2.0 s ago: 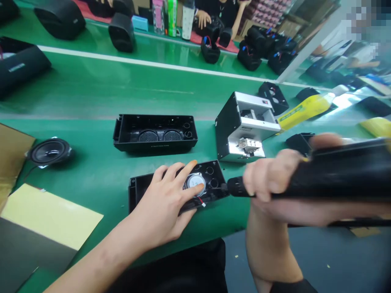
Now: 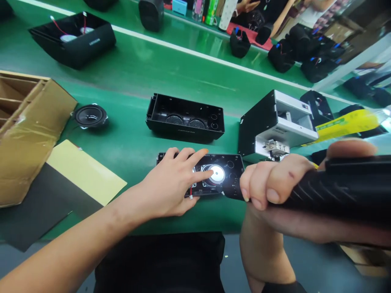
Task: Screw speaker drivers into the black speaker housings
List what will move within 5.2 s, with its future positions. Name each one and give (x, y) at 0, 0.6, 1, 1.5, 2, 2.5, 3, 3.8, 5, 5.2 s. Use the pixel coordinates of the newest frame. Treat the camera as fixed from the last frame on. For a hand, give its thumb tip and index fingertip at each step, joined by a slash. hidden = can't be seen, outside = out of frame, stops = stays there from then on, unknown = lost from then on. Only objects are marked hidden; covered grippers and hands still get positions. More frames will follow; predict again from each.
black electric screwdriver: (330, 186) (308, 192) (295, 196) (310, 198) outside outside outside (377, 178) (315, 173) (311, 170)
left hand: (195, 192)/(212, 174) (196, 193)/(211, 175) (199, 194)/(211, 176) (197, 196)/(211, 177) (196, 186)/(212, 174) (185, 184)/(200, 179) (184, 191)/(198, 174) (188, 193)/(195, 171) (189, 197)/(195, 178) (190, 197)/(196, 177)

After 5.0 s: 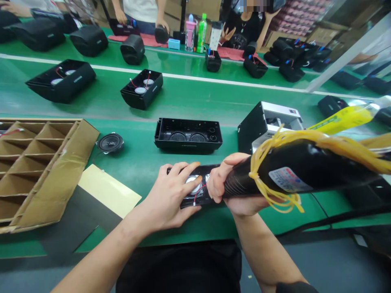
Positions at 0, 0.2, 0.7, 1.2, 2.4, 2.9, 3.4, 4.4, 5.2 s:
black electric screwdriver: (275, 171) (274, 169) (270, 175) outside outside (296, 157) (221, 161) (207, 186) hidden
black speaker housing with two drivers: (202, 185) (202, 185) (200, 186) (215, 183) (215, 186) (194, 189) (183, 191) (171, 195) (164, 187)
left hand: (197, 205)/(201, 187) (198, 205)/(202, 186) (198, 205)/(201, 188) (196, 198)/(203, 181) (181, 206)/(193, 178) (187, 208)/(193, 182) (189, 207)/(195, 184) (190, 210)/(192, 191) (171, 198)/(178, 186)
right hand: (263, 192)/(229, 163) (258, 188)/(225, 157) (242, 178)/(215, 169) unknown

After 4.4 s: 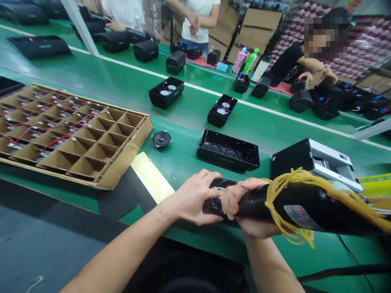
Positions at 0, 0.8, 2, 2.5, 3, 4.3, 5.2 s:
black electric screwdriver: (290, 203) hidden hidden hidden hidden hidden outside
black speaker housing with two drivers: (221, 199) (221, 189) (152, 75) (156, 69) (173, 82) stops
black foam sheet with yellow backing: (148, 183) (148, 183) (148, 183) (148, 183) (148, 183) (173, 202) (203, 205)
left hand: (223, 220)/(226, 202) (206, 202)/(213, 193) (150, 88)/(143, 83) (155, 91)/(151, 87) (150, 213)/(153, 191) (133, 185)/(141, 179) (195, 199)/(199, 198)

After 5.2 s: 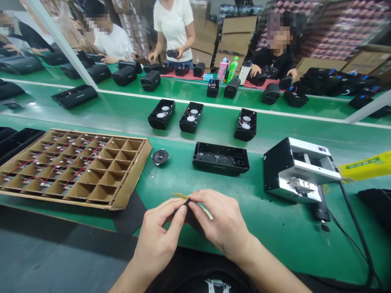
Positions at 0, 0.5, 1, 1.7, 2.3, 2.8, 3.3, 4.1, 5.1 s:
black foam sheet with yellow backing: (192, 213) (198, 228) (172, 204) (164, 199) (155, 200) stops
thin black foam strip: hidden (199, 210) (267, 221) (184, 206) (160, 201) (187, 206) (182, 207) (215, 213) (238, 220)
round speaker driver with red wire: hidden hidden hidden hidden hidden hidden (94, 188) (204, 199) (213, 225)
left hand: (189, 209)/(193, 207) (175, 193)/(176, 208) (145, 195)/(144, 198) (108, 196)/(113, 198) (75, 191)/(81, 189) (69, 178)/(60, 177) (56, 176)/(70, 178) (180, 203)/(185, 187) (231, 233)/(226, 229)
right hand: (193, 203)/(189, 203) (210, 209)/(207, 211) (240, 158)/(228, 136) (146, 211)/(138, 202) (152, 202)/(144, 196) (181, 193)/(182, 198) (172, 186)/(168, 186) (212, 189)/(204, 187) (230, 197)/(224, 202)

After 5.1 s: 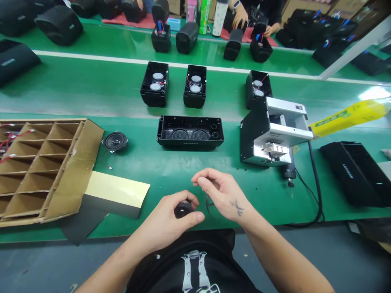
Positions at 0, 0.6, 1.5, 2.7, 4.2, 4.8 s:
thin black foam strip: (207, 202) (207, 202) (206, 203) (202, 205) (202, 197) (199, 200)
round speaker driver with red wire: (183, 210) (180, 222) (185, 217) (183, 226) (186, 217) (188, 225)
left hand: (202, 215)/(197, 211) (198, 225)/(190, 236) (191, 210)/(197, 205) (190, 212)/(200, 215) (185, 205)/(191, 205) (183, 208)/(188, 215)
right hand: (198, 179)/(193, 184) (200, 221)/(192, 217) (193, 205)/(200, 212) (194, 209)/(203, 212) (205, 193)/(211, 200) (203, 192)/(211, 201)

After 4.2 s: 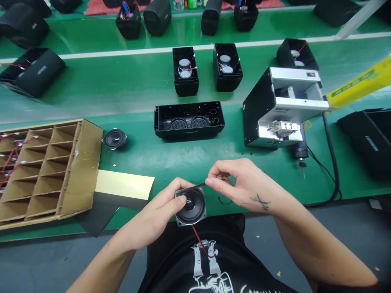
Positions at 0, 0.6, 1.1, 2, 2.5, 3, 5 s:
round speaker driver with red wire: (191, 205) (193, 213) (192, 212) (190, 208) (191, 205) (191, 204) outside
left hand: (188, 193)/(195, 193) (186, 197)/(193, 203) (187, 195)/(191, 204) (184, 191)/(189, 198) (188, 189)/(190, 198) (190, 186)/(190, 196) outside
right hand: (207, 180)/(214, 187) (204, 180)/(214, 188) (203, 182)/(209, 188) (210, 183)/(217, 193) (211, 185)/(218, 195) (212, 187)/(218, 197) unknown

